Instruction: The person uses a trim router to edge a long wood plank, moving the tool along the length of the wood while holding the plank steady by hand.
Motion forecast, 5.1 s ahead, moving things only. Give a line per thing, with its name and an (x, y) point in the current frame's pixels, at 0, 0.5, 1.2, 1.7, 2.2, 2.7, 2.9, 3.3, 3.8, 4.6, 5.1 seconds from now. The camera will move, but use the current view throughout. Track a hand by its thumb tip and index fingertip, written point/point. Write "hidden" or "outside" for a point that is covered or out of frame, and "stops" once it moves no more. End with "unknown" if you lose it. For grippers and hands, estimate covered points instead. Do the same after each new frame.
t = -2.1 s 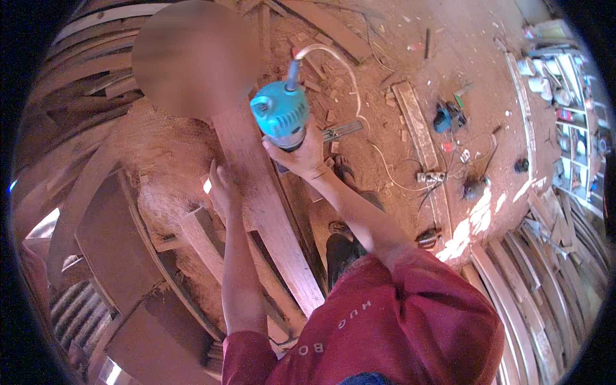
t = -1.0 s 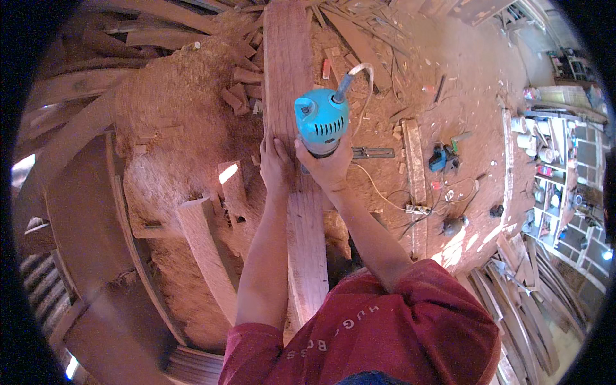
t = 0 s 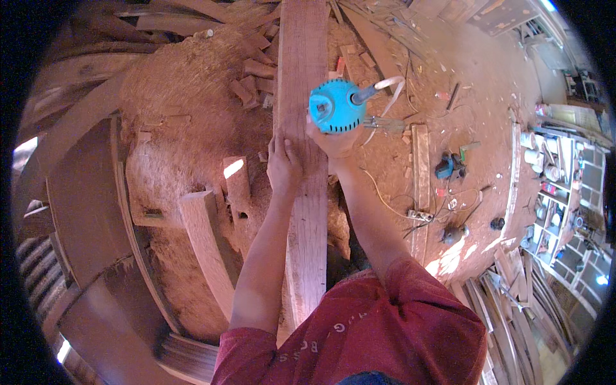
blue corded trim router: (337, 110) (338, 68) (337, 17) (332, 7) (320, 6) (320, 6) (338, 61) (348, 159) (344, 19) (359, 137) (347, 28)
right hand: (304, 122)/(332, 93) (308, 78)/(348, 58) (306, 26)/(347, 8) outside outside outside (307, 78)/(342, 52) (317, 162)/(329, 147) (310, 29)/(356, 10) (323, 134)/(334, 126) (313, 40)/(357, 21)

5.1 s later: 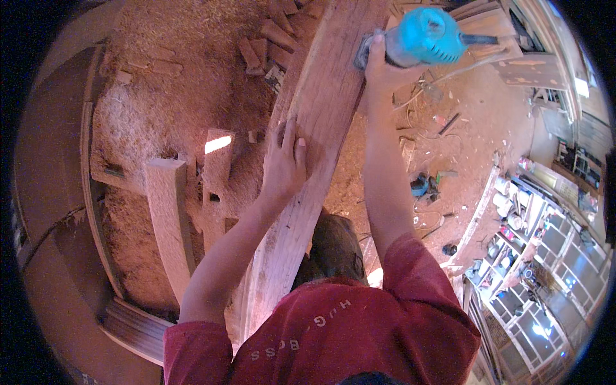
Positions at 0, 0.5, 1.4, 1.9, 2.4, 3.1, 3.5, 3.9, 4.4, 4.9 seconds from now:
blue corded trim router: (416, 41) (418, 2) (379, 109) (296, 296) (292, 285) (331, 217) (348, 183) (364, 148) (363, 137) (282, 328)
left hand: (300, 138)/(291, 116) (301, 142)/(289, 118) (290, 135)/(280, 113) (258, 257)/(252, 240) (255, 260)/(254, 244) (255, 261)/(252, 244) (255, 262)/(253, 245) (256, 261)/(253, 245) (256, 262)/(253, 247) (256, 255)/(252, 237)
right hand: (372, 35)/(428, 39) outside/(446, 0) (335, 123)/(393, 104) (272, 306)/(297, 287) (273, 287)/(298, 278) (297, 218)/(345, 213) (307, 185)/(366, 178) (319, 155)/(379, 148) (336, 131)/(396, 121) (271, 328)/(282, 319)

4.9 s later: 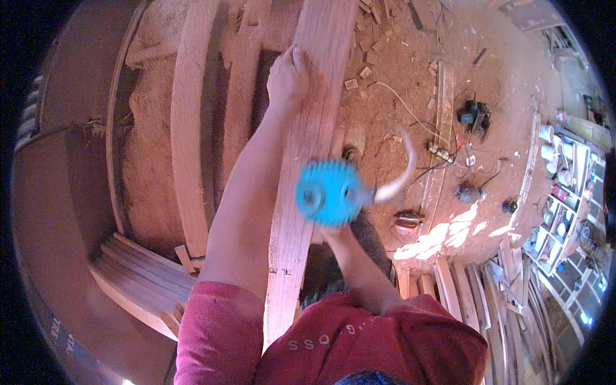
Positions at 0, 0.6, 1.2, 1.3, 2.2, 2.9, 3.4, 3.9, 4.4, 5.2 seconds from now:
blue corded trim router: (329, 193) (330, 159) (352, 69) (356, 57) outside (367, 7) (301, 269) (293, 300) (296, 284) (326, 194)
left hand: (297, 51)/(293, 49) (300, 49)/(296, 47) (299, 53)/(296, 51) (299, 52)/(297, 48) (296, 56)/(294, 51) (300, 52)/(298, 52) (261, 216)/(262, 200) (270, 245)/(267, 226) stops
right hand: (309, 194)/(331, 171) (316, 153)/(344, 134) (307, 83)/(354, 55) (313, 71)/(363, 44) outside (329, 9)/outside (283, 277)/(315, 265) (286, 297)/(295, 287) (286, 282)/(305, 273) (293, 198)/(335, 193)

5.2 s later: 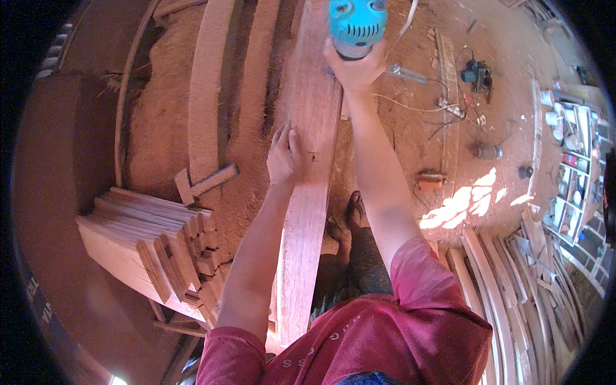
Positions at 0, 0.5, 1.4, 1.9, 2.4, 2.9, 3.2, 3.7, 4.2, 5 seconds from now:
blue corded trim router: (357, 29) (366, 7) (339, 173) (358, 88) (366, 16) (359, 43) (323, 198) (338, 123) (364, 18) outside
left hand: (292, 130)/(288, 121) (297, 129)/(293, 121) (292, 128)/(287, 120) (293, 130)/(288, 117) (294, 133)/(290, 123) (293, 131)/(286, 123) (290, 129)/(285, 120) (295, 132)/(291, 124) (293, 141)/(288, 132) (295, 149)/(290, 139)
right hand: (325, 39)/(366, 28) (342, 2)/outside (336, 173)/(348, 145) (320, 97)/(359, 77) (330, 26)/(378, 11) (321, 54)/(369, 35) (321, 185)/(342, 169) (325, 124)/(338, 108) (330, 27)/(368, 10) outside

